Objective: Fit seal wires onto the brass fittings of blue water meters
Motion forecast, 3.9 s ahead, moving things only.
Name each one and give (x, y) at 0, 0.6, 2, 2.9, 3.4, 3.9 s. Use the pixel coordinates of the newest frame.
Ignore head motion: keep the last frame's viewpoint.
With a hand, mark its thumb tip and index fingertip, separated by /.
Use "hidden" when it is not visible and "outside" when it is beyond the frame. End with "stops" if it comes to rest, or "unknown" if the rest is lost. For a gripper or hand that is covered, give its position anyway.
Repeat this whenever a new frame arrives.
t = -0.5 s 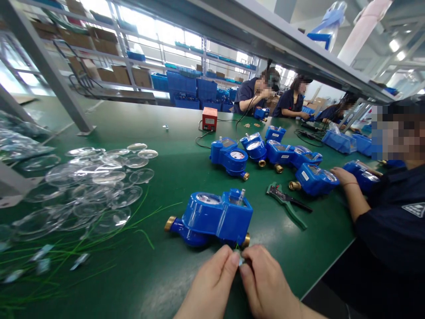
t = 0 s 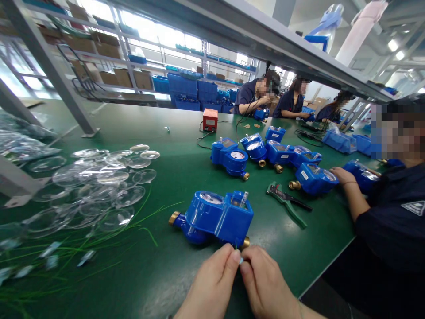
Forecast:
blue water meter: (215, 219) (215, 218) (214, 224) (221, 212) (225, 209) (225, 209)
green wire with pale blue seal: (240, 260) (234, 253) (196, 224) stops
left hand: (240, 251)/(242, 270) (238, 247)/(239, 264) (219, 238)/(214, 252) (203, 232)/(198, 212) (129, 248)/(135, 238) (237, 315)/(241, 308)
right hand: (243, 264)/(238, 270) (237, 256)/(237, 273) (265, 200)/(253, 203) (236, 230)/(245, 204) (252, 245)/(272, 215) outside/(239, 316)

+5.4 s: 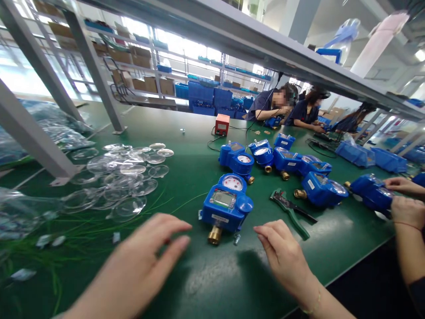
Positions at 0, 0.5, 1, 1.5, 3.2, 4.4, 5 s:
green wire with pale blue seal: (237, 237) hidden hidden hidden (249, 247) (245, 238) (243, 238)
right hand: (263, 237)/(254, 230) (257, 234)/(249, 232) (253, 237)/(246, 229) (252, 237)/(244, 228) (245, 227)/(243, 223) (252, 237)/(247, 232) (246, 245)/(249, 230)

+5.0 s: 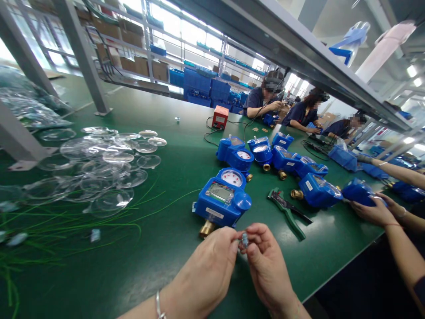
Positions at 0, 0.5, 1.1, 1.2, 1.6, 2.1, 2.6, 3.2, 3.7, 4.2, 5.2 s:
green wire with pale blue seal: (244, 240) (242, 244) (242, 251) (241, 253) (239, 249) (245, 251) (235, 273) (236, 271) (238, 266) (238, 261) (234, 251)
left hand: (235, 245)/(240, 248) (236, 242)/(239, 238) (245, 241)/(243, 248) (244, 241)/(243, 248) (241, 238)/(239, 251) (237, 244)/(229, 268) (239, 254)/(230, 292) (238, 257)/(237, 285) (238, 256)/(238, 281) (238, 253)/(237, 274) (235, 241)/(231, 260)
right hand: (249, 248)/(251, 232) (241, 256)/(254, 229) (245, 259)/(237, 252) (245, 260)/(236, 252) (239, 248)/(239, 267) (254, 260)/(245, 253) (247, 283)/(234, 273) (241, 274)/(234, 278) (240, 272)/(238, 288) (238, 270)/(238, 275) (238, 258)/(233, 264)

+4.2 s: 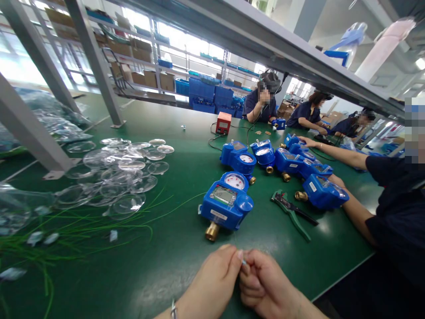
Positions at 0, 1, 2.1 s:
blue water meter: (226, 201) (226, 201) (213, 200)
green wire with pale blue seal: (242, 261) (239, 251) (226, 238)
left hand: (241, 253)/(241, 273) (239, 241)/(236, 259) (228, 229)/(224, 246)
right hand: (242, 269)/(243, 273) (242, 258)/(238, 264) (227, 232)/(228, 248)

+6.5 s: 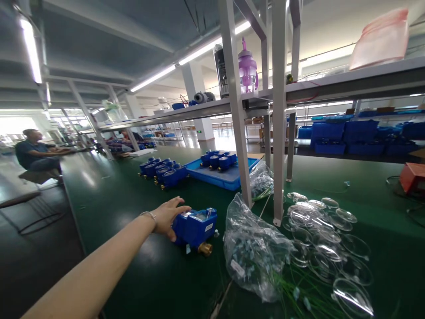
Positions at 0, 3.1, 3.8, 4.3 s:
left hand: (175, 233)/(189, 207) outside outside unknown

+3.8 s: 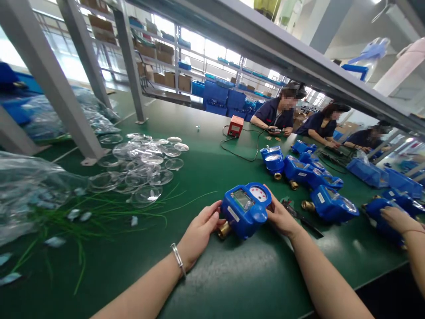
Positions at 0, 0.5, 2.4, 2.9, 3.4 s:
blue water meter: (245, 208) (252, 209) (254, 186) (234, 189) (244, 194)
left hand: (220, 212)/(223, 203) (229, 226)/(229, 213) unknown
right hand: (265, 210)/(263, 186) (269, 197)/(262, 185) (258, 214)/(261, 195) (242, 208)/(249, 185) (251, 248)/(245, 239)

